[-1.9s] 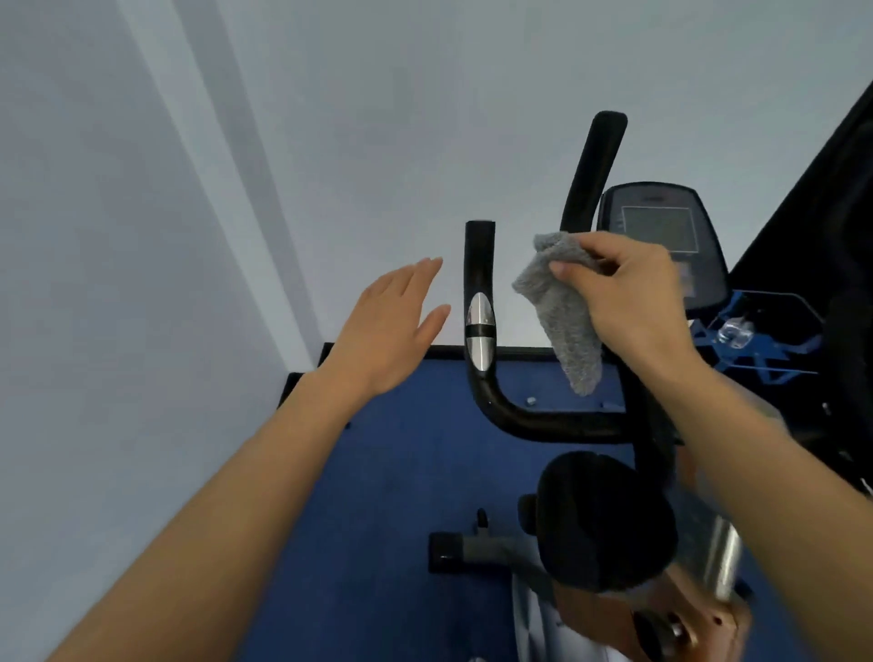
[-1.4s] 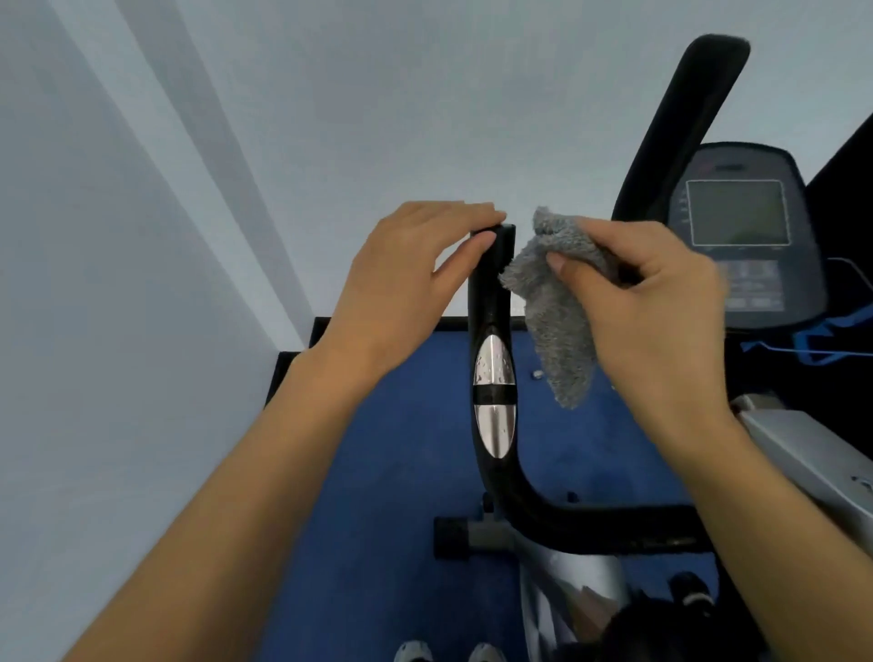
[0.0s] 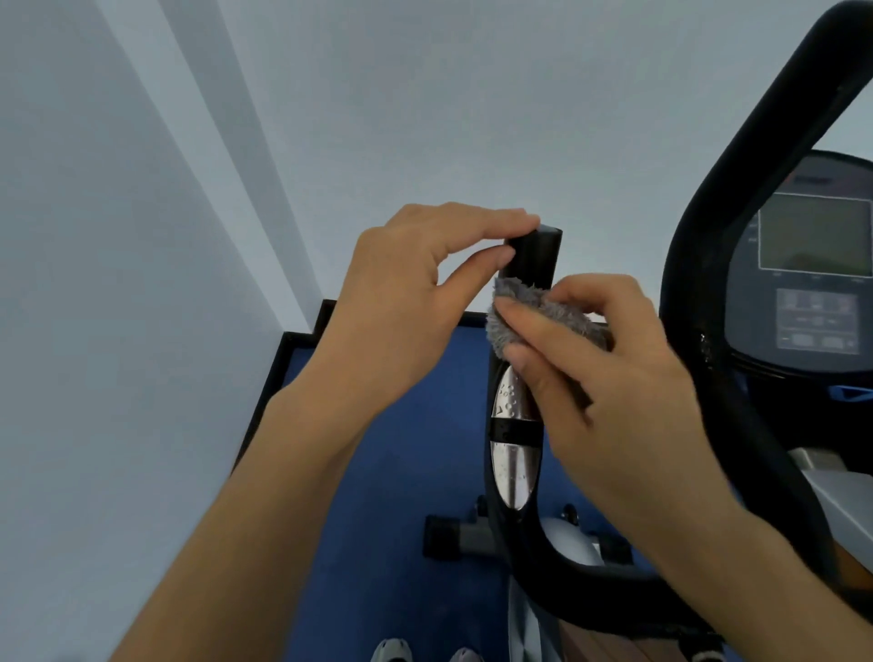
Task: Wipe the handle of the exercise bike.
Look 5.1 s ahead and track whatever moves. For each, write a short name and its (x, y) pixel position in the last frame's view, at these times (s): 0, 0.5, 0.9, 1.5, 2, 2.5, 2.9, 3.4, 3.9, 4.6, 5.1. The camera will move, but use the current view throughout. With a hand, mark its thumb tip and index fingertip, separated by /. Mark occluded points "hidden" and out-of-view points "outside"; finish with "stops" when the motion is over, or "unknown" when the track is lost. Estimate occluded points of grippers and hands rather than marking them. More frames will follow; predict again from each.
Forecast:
gray cleaning cloth: (535, 317) (586, 424) (551, 425) (547, 455) (582, 500) (517, 517) (578, 581) (557, 611) (585, 595) (791, 653) (635, 604)
left hand: (503, 239)/(535, 203) (507, 275)/(522, 206) (519, 301)/(517, 206) (496, 330)/(495, 232) (500, 344)/(498, 251) (506, 354)/(502, 268) (491, 392)/(486, 306) (501, 421)/(491, 335) (527, 416)/(494, 326) (571, 435)/(524, 337) (591, 440)/(537, 345)
right hand: (517, 331)/(514, 291) (575, 334)/(564, 297) (533, 389)/(526, 351) (525, 413)/(514, 364) (583, 446)/(562, 401) (497, 534)/(484, 489) (561, 565)/(556, 493) (546, 629)/(518, 579) (550, 608)/(535, 516) (743, 618)/(737, 509) (616, 599)/(591, 543)

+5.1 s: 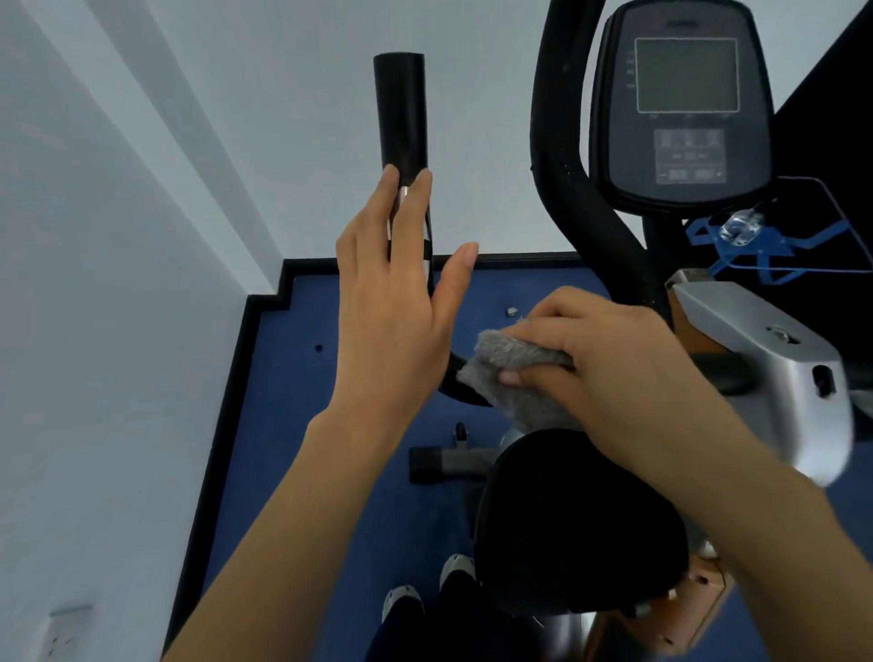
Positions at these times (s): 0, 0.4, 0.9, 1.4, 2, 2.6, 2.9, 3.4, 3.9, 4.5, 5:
gray cleaning cloth: (516, 375) (552, 364) (560, 383) (718, 373) (759, 356) (642, 346) (739, 396) (666, 440) (696, 447) (628, 360) (629, 304)
left hand: (460, 235)/(417, 172) (462, 234)/(406, 164) (460, 235)/(410, 174) (517, 219)/(466, 157) (510, 215)/(463, 166) (517, 217)/(468, 171) (511, 233)/(474, 182) (508, 229)/(474, 183) (505, 228)/(471, 186) (510, 231)/(473, 183) (499, 161)/(457, 120)
right hand: (497, 370)/(483, 342) (534, 373)/(527, 320) (594, 421)/(574, 388) (712, 361)/(715, 314) (769, 320)/(791, 295) (652, 343)/(659, 310) (751, 349)/(760, 335) (661, 429)/(681, 409) (694, 401)/(750, 347) (655, 338)/(669, 304) (651, 294)/(663, 262)

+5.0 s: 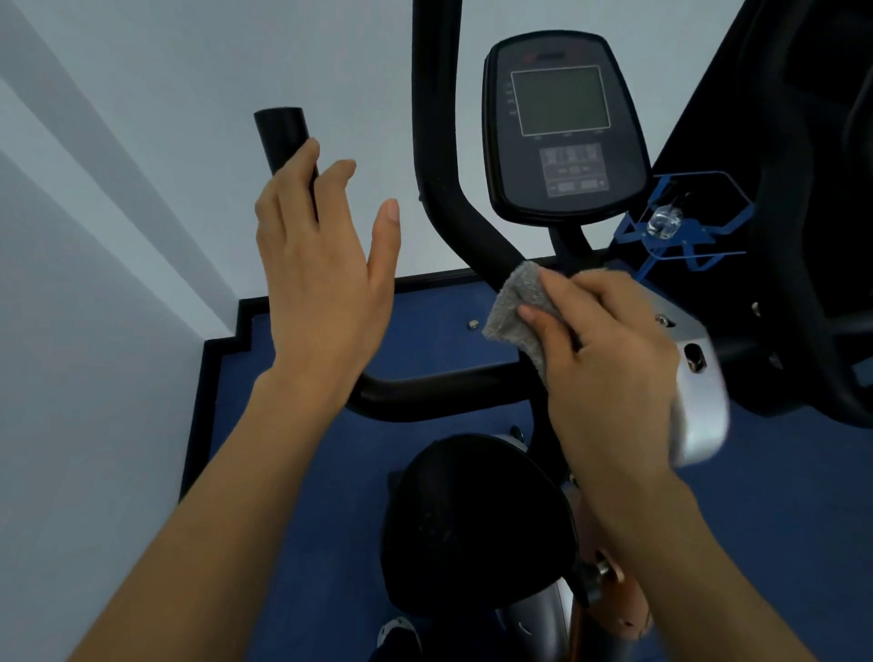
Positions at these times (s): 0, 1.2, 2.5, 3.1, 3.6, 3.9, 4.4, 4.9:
gray cleaning cloth: (518, 311) (485, 252) (424, 200) (490, 98) (411, 123) (432, 61) (419, 94) (424, 4)
left hand: (379, 197)/(342, 163) (382, 165)/(334, 127) (334, 61)/(307, 49) (331, 67)/(302, 52) (335, 44)/(308, 38) (323, 8)/(298, 5) (335, 16)/(307, 36) (340, 1)/(318, 47)
right hand: (535, 301)/(541, 271) (495, 236)/(478, 214) (425, 193)/(416, 164) (482, 50)/(500, 24) (424, 114)/(412, 92) (440, 43)/(436, 1) (423, 83)/(410, 49) outside

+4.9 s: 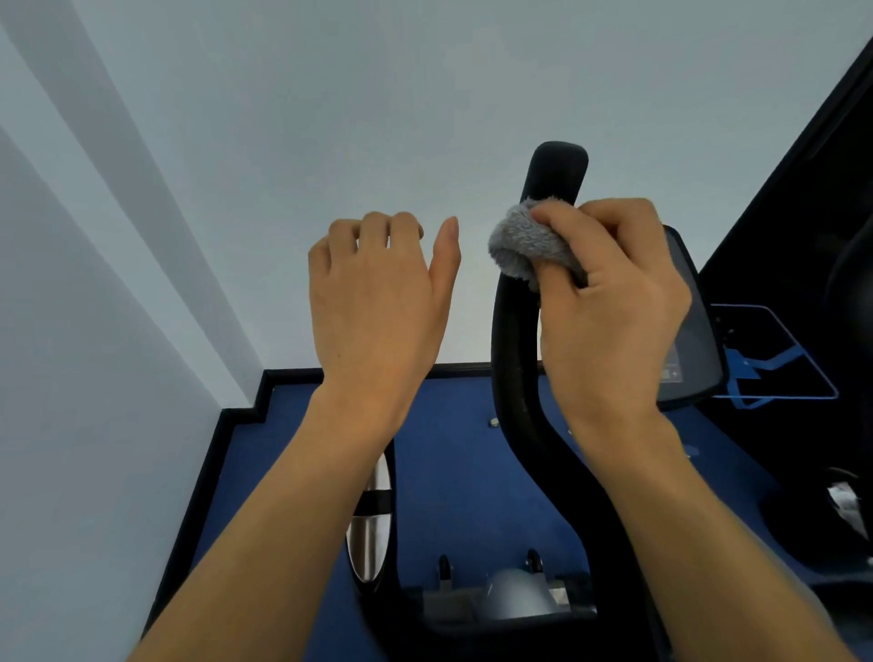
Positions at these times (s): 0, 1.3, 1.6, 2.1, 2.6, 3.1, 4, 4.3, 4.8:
gray cleaning cloth: (527, 243) outside outside outside outside outside outside outside outside
left hand: (441, 224)/(407, 241) (406, 562)/(386, 483) outside outside outside outside outside outside outside
right hand: (544, 241)/(538, 204) (650, 610)/(679, 629) outside outside outside outside outside outside outside

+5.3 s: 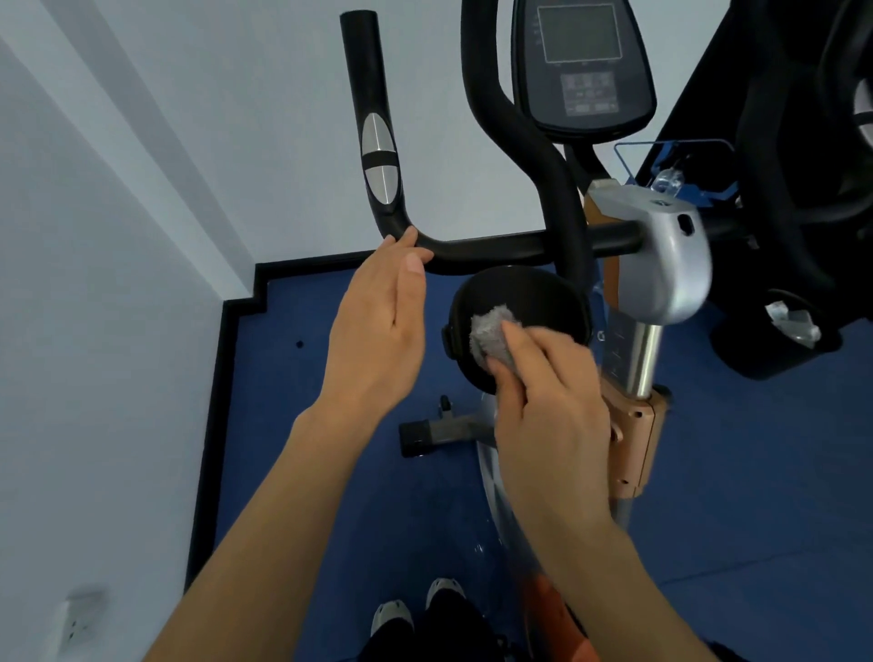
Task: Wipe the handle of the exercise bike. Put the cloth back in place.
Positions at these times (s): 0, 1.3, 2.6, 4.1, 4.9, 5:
gray cleaning cloth: (494, 337) outside hidden outside (841, 95) (807, 106)
left hand: (408, 257)/(434, 249) (707, 401)/(666, 258) unknown
right hand: (501, 369)/(511, 333) outside unknown

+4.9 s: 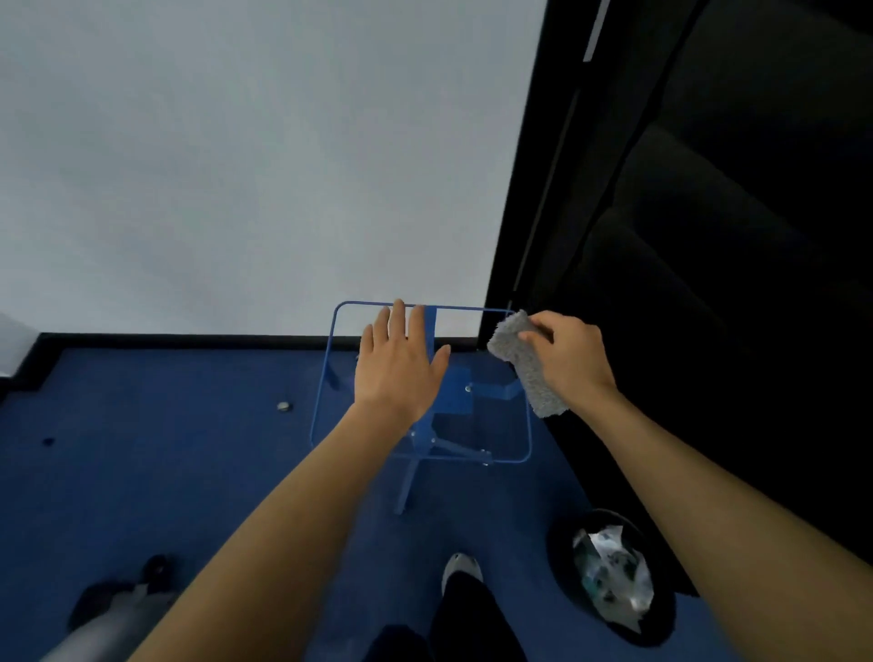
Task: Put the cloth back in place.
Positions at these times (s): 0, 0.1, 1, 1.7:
gray cleaning cloth: (528, 362) (504, 351) (431, 401) (442, 393)
left hand: (443, 343)/(412, 300) (435, 334)/(406, 297) (420, 303)/(400, 275) (402, 319)/(383, 293)
right hand: (522, 328)/(518, 325) (505, 330)/(502, 328) (427, 386)/(437, 361) (437, 389)/(445, 364)

